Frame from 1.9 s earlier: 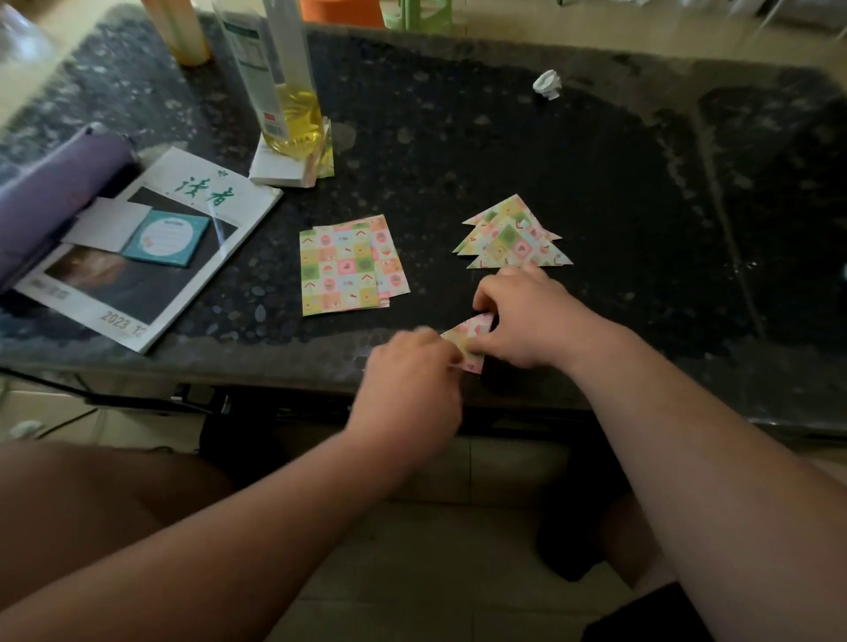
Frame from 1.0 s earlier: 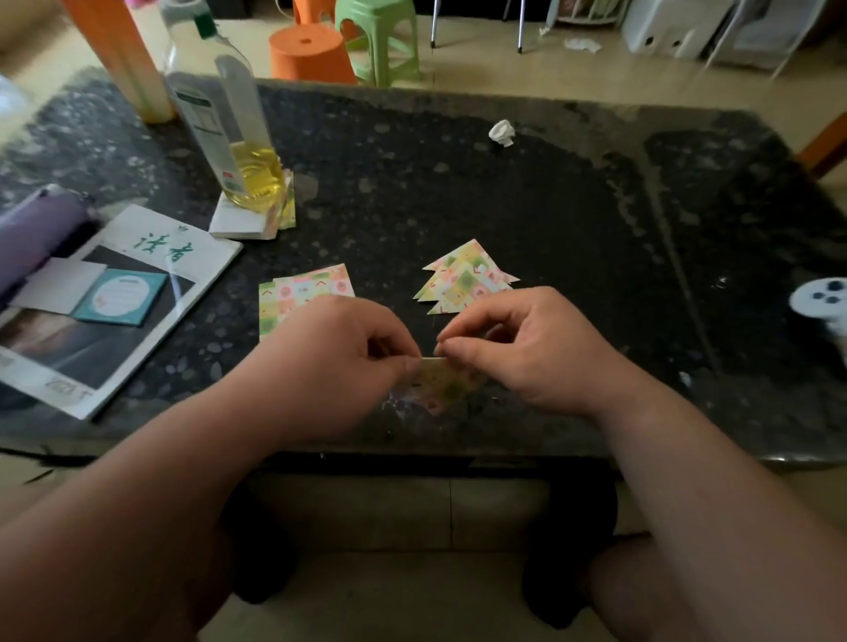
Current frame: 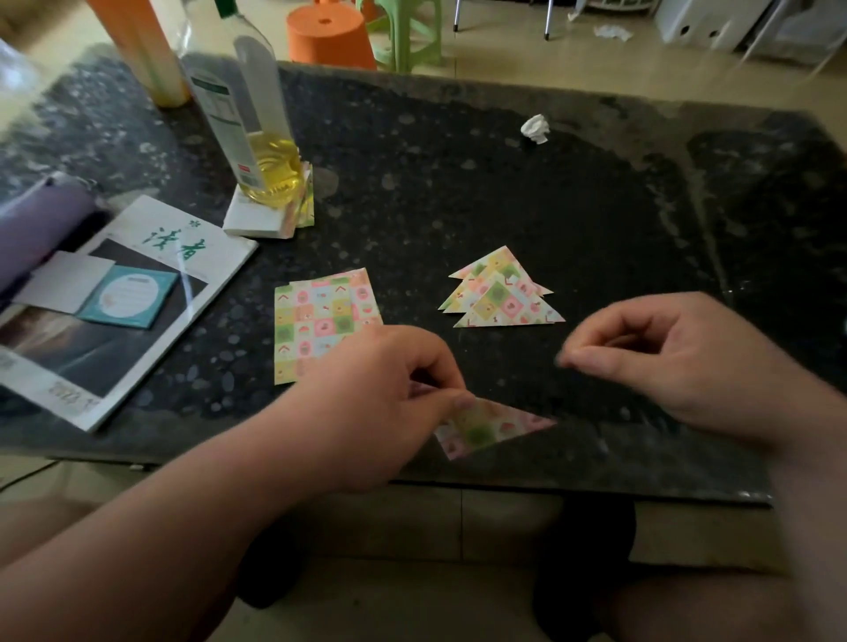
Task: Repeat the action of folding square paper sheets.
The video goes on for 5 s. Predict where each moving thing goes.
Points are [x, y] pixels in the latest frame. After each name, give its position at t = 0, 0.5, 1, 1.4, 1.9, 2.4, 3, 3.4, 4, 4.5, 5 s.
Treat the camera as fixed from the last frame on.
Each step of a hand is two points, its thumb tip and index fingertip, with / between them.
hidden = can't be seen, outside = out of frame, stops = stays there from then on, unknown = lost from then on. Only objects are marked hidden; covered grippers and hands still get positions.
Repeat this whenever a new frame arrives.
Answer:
folded patterned paper triangle: [479, 424] [503, 394] [505, 385] [497, 352] [474, 310] [480, 345] [476, 322] [460, 308] [483, 289] stops
left hand: [472, 390]/[464, 402] [511, 351]/[476, 359] [471, 342]/[447, 350] [441, 258]/[411, 281] [440, 298]/[451, 324] [444, 319]/[439, 332] [438, 311]/[441, 296] [428, 310]/[418, 304] [331, 368]/[321, 322] [345, 377]/[324, 322] [334, 360]/[318, 313]
right hand: [563, 360]/[561, 360] [503, 374]/[500, 382] [523, 369]/[506, 374] [515, 333]/[514, 341] [485, 337]/[477, 308] [489, 341]/[492, 343] [484, 340]/[484, 345] [503, 319]/[499, 335] [492, 300]/[495, 309] [375, 314]/[372, 300] [338, 318]/[324, 324]

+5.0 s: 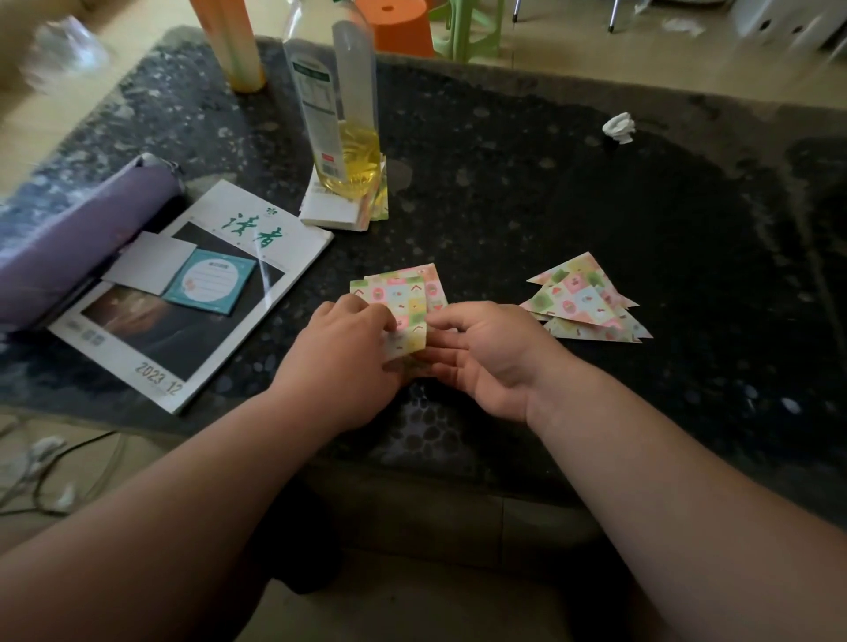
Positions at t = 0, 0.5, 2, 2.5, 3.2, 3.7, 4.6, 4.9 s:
patterned origami sheet with white back: [396, 315] [440, 307] [592, 417] [565, 408] [577, 406] [563, 406] [553, 414] [549, 405]
left hand: [414, 363]/[397, 312] [392, 275]/[332, 245] [499, 426]/[515, 428] [490, 428]/[502, 420] [504, 415]/[517, 415] [504, 410]/[503, 408] [552, 584]/[522, 458] [557, 544]/[531, 427]
right hand: [425, 320]/[407, 325] [476, 329]/[477, 329] [582, 449]/[577, 422] [564, 449]/[556, 451] [562, 424]/[561, 422] [549, 407]/[552, 403] [544, 395]/[555, 395] [540, 389]/[552, 388]

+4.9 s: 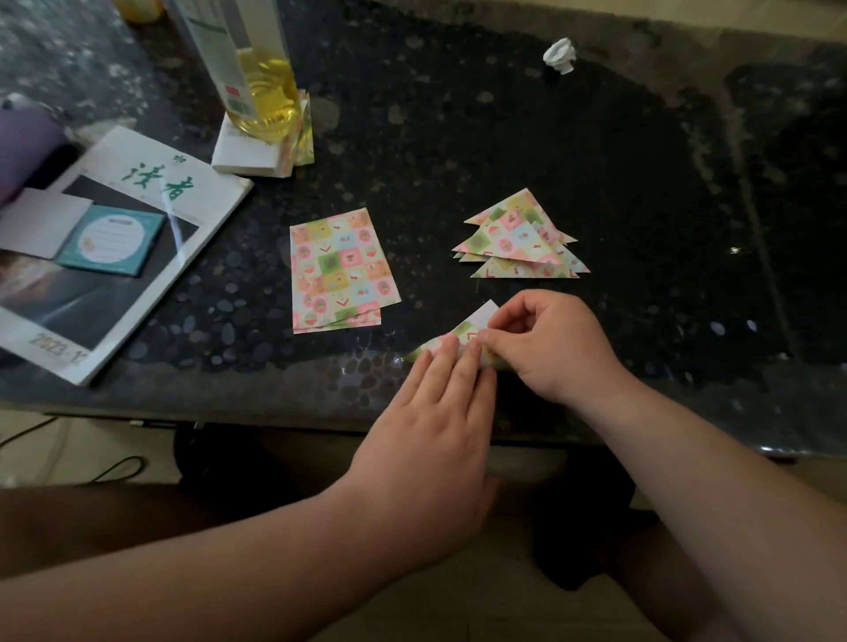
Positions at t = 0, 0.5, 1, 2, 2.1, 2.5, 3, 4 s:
left hand: [494, 476]/[469, 367] [512, 461]/[487, 348] [505, 465]/[483, 356] [503, 467]/[482, 359] [502, 469]/[481, 361] [501, 468]/[482, 359] [499, 466]/[482, 357] [528, 469]/[480, 350]

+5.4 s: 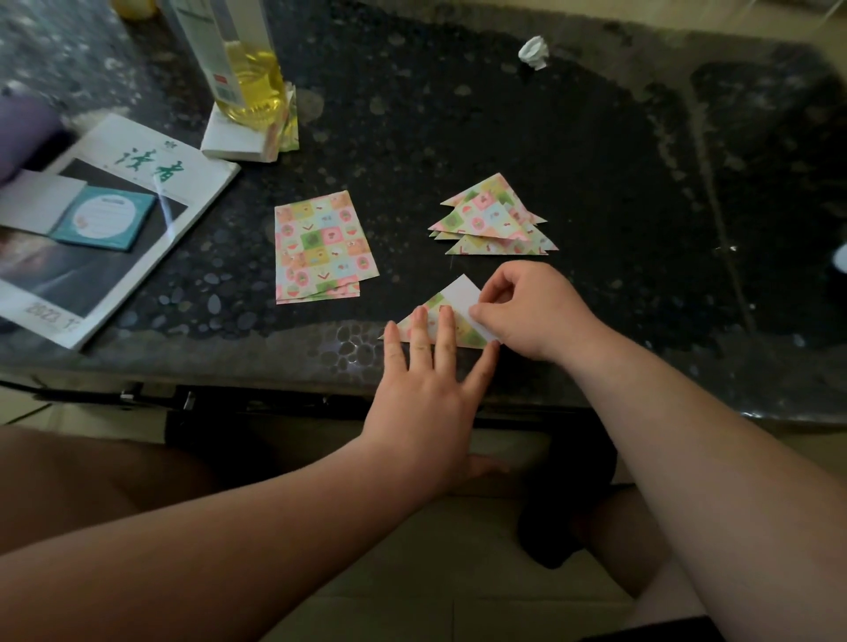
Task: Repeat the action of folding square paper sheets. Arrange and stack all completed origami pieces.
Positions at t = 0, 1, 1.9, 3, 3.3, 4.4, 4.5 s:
left hand: [514, 455]/[499, 326] [464, 426]/[438, 316] [445, 328]/[427, 331] [354, 334]/[340, 346] [404, 333]/[375, 339] [455, 326]/[428, 286] [452, 325]/[423, 276]
right hand: [471, 305]/[477, 299] [463, 342]/[472, 351] [448, 338]/[460, 352] [434, 339]/[462, 349] [422, 339]/[463, 344] [456, 341]/[498, 309] [458, 340]/[493, 313]

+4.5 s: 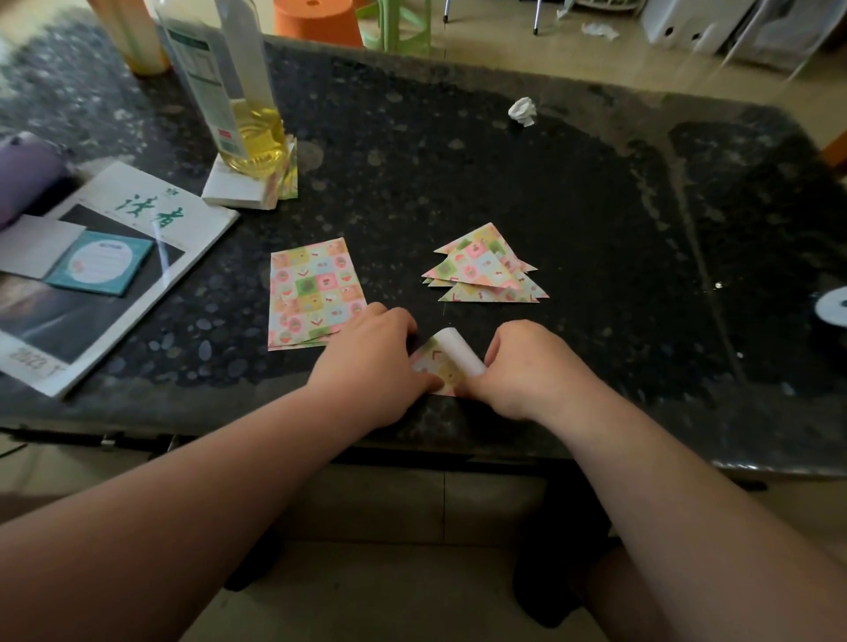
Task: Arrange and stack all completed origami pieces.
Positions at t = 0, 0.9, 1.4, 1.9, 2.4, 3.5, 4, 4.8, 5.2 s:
left hand: [444, 374]/[416, 324] [457, 364]/[433, 336] [447, 355]/[416, 323] [424, 426]/[430, 402] [418, 455]/[453, 384] [421, 497]/[431, 398] [412, 496]/[432, 393] [431, 487]/[443, 383] [434, 497]/[431, 393]
right hand: [450, 389]/[485, 361] [487, 364]/[478, 356] [477, 391]/[467, 383] [464, 410]/[457, 403] [462, 386]/[467, 395] [465, 371]/[468, 384] [463, 369]/[466, 379] stops

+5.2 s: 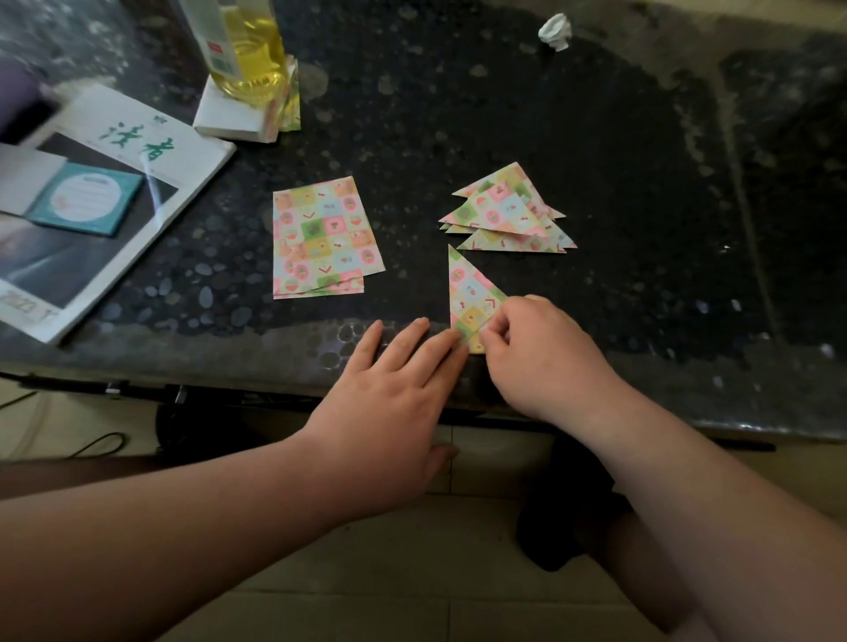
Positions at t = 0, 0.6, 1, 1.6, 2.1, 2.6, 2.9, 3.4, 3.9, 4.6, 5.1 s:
left hand: [450, 453]/[448, 347] [449, 449]/[450, 345] [446, 453]/[449, 347] [445, 447]/[454, 342] [454, 438]/[467, 334] [465, 444]/[475, 330] [441, 447]/[446, 351] [479, 453]/[474, 348] [482, 460]/[476, 350] [474, 450]/[484, 333] [492, 468]/[496, 341]
right hand: [485, 322]/[488, 328] [485, 323]/[490, 329] [486, 324]/[489, 330] [483, 322]/[487, 331] [484, 323]/[488, 324] [482, 321]/[488, 326] [482, 323]/[486, 328] [489, 332]/[510, 342] [475, 347]/[487, 359] [486, 328]/[505, 293] [487, 323]/[511, 293]

